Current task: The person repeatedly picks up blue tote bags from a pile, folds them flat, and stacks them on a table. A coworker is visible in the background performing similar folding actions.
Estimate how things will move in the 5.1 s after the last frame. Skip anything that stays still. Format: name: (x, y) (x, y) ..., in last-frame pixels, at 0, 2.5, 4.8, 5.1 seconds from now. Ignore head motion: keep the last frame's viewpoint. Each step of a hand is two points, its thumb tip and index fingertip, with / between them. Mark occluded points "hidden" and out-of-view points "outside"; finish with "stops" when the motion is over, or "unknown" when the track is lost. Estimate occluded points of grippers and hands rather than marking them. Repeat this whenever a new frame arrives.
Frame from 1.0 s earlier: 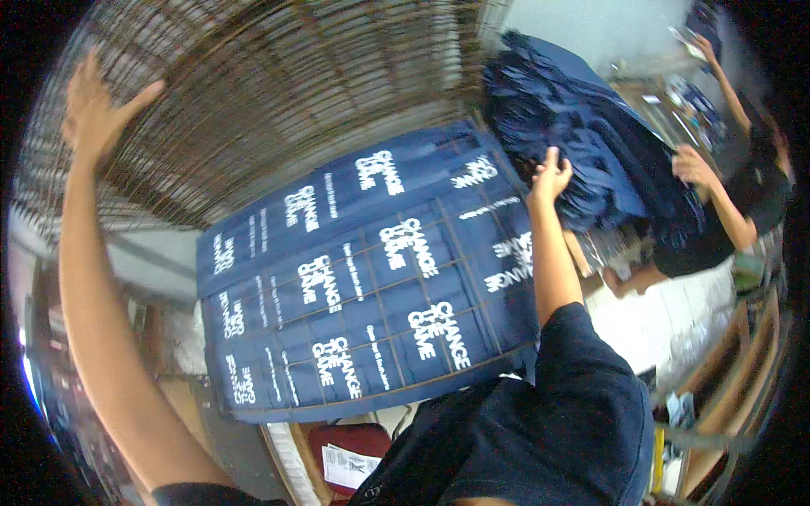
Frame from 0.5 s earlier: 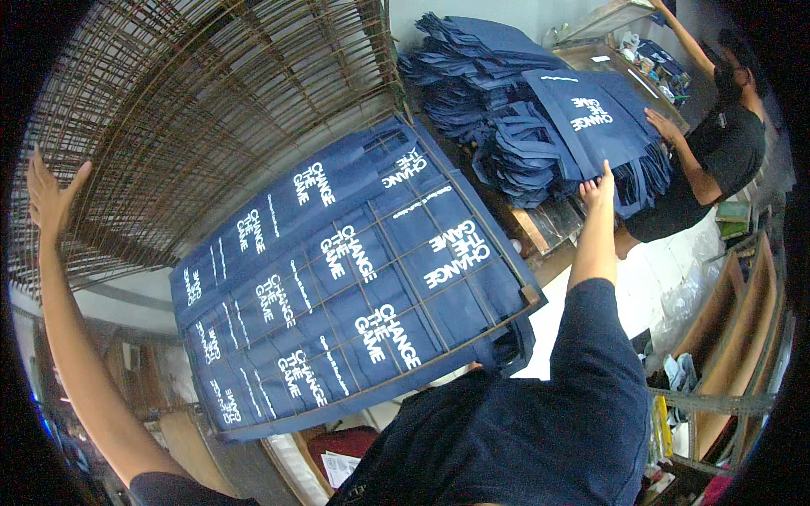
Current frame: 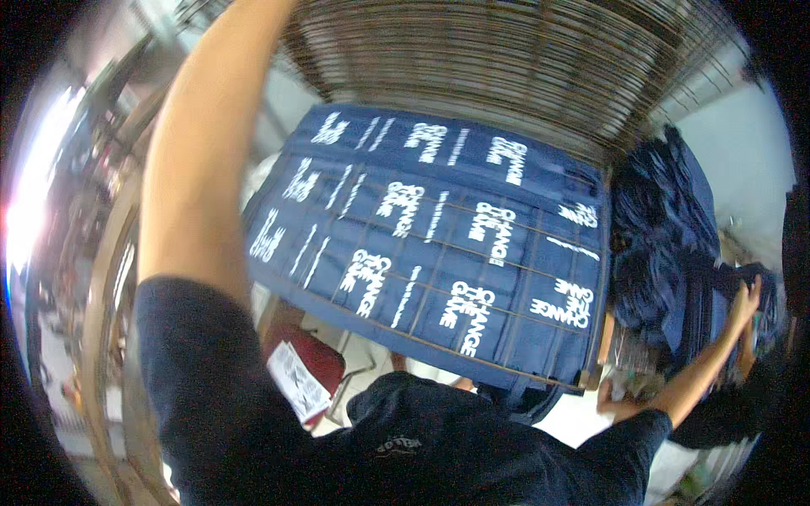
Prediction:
blue printed tote bag: (715, 297) (257, 149) (416, 145) (416, 145)
right hand: (743, 280)/(754, 271) (171, 121)/(154, 123) (355, 190)/(374, 169) (639, 280)/(646, 283)

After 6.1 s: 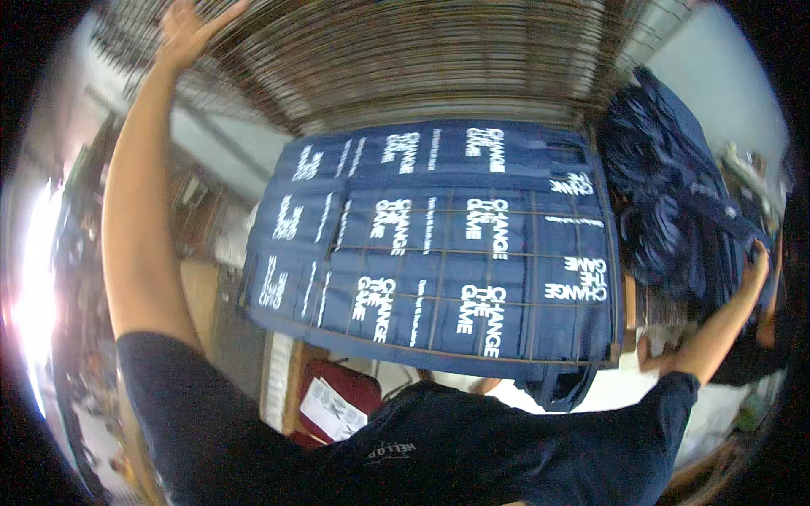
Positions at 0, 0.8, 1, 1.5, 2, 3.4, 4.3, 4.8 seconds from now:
blue printed tote bag: (721, 228) (378, 163) (390, 170) (401, 215) (392, 217) (384, 215) stops
blue printed tote bag: hidden hidden hidden hidden hidden hidden (716, 227) (711, 198)
right hand: (758, 241)/(755, 237) (462, 142)/(460, 109) (485, 200)/(491, 185) (475, 236)/(483, 225) (462, 240)/(489, 227) (493, 225)/(516, 224) (700, 236)/(690, 231) (740, 230)/(738, 231)

